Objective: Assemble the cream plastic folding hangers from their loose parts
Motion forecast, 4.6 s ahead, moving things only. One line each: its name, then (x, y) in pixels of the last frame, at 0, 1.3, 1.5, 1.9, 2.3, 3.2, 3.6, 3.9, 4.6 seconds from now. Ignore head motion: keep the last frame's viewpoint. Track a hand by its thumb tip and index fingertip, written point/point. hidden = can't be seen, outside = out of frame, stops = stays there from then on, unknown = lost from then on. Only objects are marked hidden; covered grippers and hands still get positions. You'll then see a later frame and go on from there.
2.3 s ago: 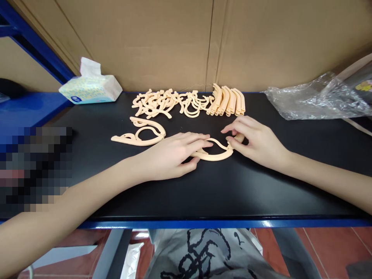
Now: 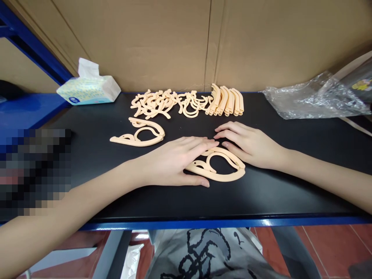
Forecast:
cream plastic folding hanger: (216, 164) (211, 168) (210, 166) (202, 153) (199, 153) (200, 154) (200, 153) (200, 153) (197, 152)
left hand: (207, 186)/(219, 147) (206, 184)/(216, 152) (204, 180)/(215, 150) (197, 164)/(205, 135) (196, 164)/(204, 138) (195, 165)/(204, 142) (195, 165)/(203, 144) (195, 165)/(204, 143) (193, 162)/(203, 141)

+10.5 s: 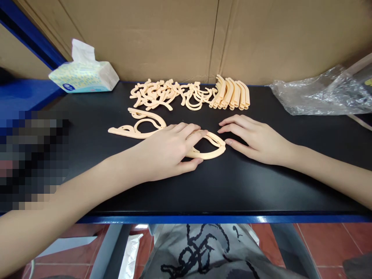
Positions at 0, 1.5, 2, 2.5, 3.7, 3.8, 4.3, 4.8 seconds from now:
cream plastic folding hanger: (205, 145) (205, 145) (205, 146) (206, 146) (215, 150) (218, 150) (214, 151) (210, 155)
left hand: (199, 156)/(206, 135) (200, 158)/(207, 136) (200, 157)/(207, 136) (200, 158)/(208, 137) (205, 162)/(212, 152) (206, 162)/(213, 149) (205, 168)/(215, 137) (203, 168)/(220, 135)
right hand: (227, 142)/(220, 135) (228, 141)/(219, 135) (230, 140)/(218, 134) (237, 138)/(218, 134) (228, 154)/(246, 158) (229, 152)/(249, 157) (228, 152)/(220, 145) (234, 139)/(228, 143)

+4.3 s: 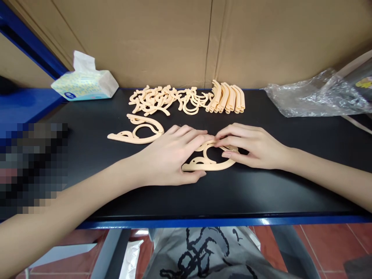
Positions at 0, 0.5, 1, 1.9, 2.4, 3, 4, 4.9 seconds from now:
cream plastic folding hanger: (210, 155) (206, 159) (144, 119) (140, 131) (139, 132) (138, 133) (141, 131) (150, 123)
left hand: (202, 172)/(212, 141) (199, 172)/(216, 140) (138, 127)/(155, 101) (133, 136)/(154, 116) unknown
right hand: (224, 156)/(217, 149) (229, 144)/(224, 147) (226, 144)/(222, 148) (226, 145)/(221, 149) (225, 146)/(221, 149) (226, 147)/(222, 150) (225, 147)/(220, 150) (224, 147)/(219, 149)

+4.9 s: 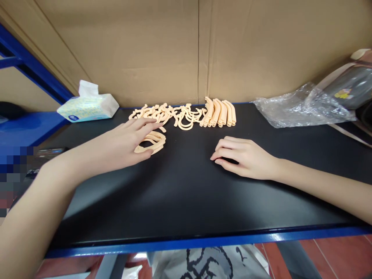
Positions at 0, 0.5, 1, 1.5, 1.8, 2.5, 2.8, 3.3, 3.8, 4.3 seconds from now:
cream plastic folding hanger: (148, 141) (143, 140) (141, 143) (142, 142) (142, 142) (142, 141) (142, 142) (142, 142) (141, 142) (139, 143)
left hand: (151, 148)/(161, 127) (150, 152)/(154, 131) (144, 152)/(148, 132) (146, 152)/(150, 132) (148, 154)/(151, 133) (146, 151)/(149, 131) (145, 152)/(148, 131) (147, 152)/(149, 130) (144, 153)/(150, 131) (127, 152)/(142, 131)

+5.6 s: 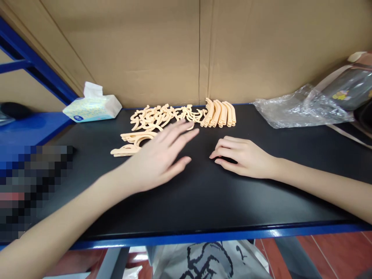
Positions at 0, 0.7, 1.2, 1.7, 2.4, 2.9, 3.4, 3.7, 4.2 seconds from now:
left hand: (186, 158)/(198, 133) (209, 169)/(207, 144) (209, 166)/(210, 143) unknown
right hand: (217, 161)/(213, 160) (233, 113)/(230, 112) (229, 118)/(226, 115) (230, 115)/(235, 110) (230, 112)/(234, 110) (231, 115)/(228, 113) (233, 115)/(230, 112) (231, 114)/(229, 113) (234, 114)/(229, 113)

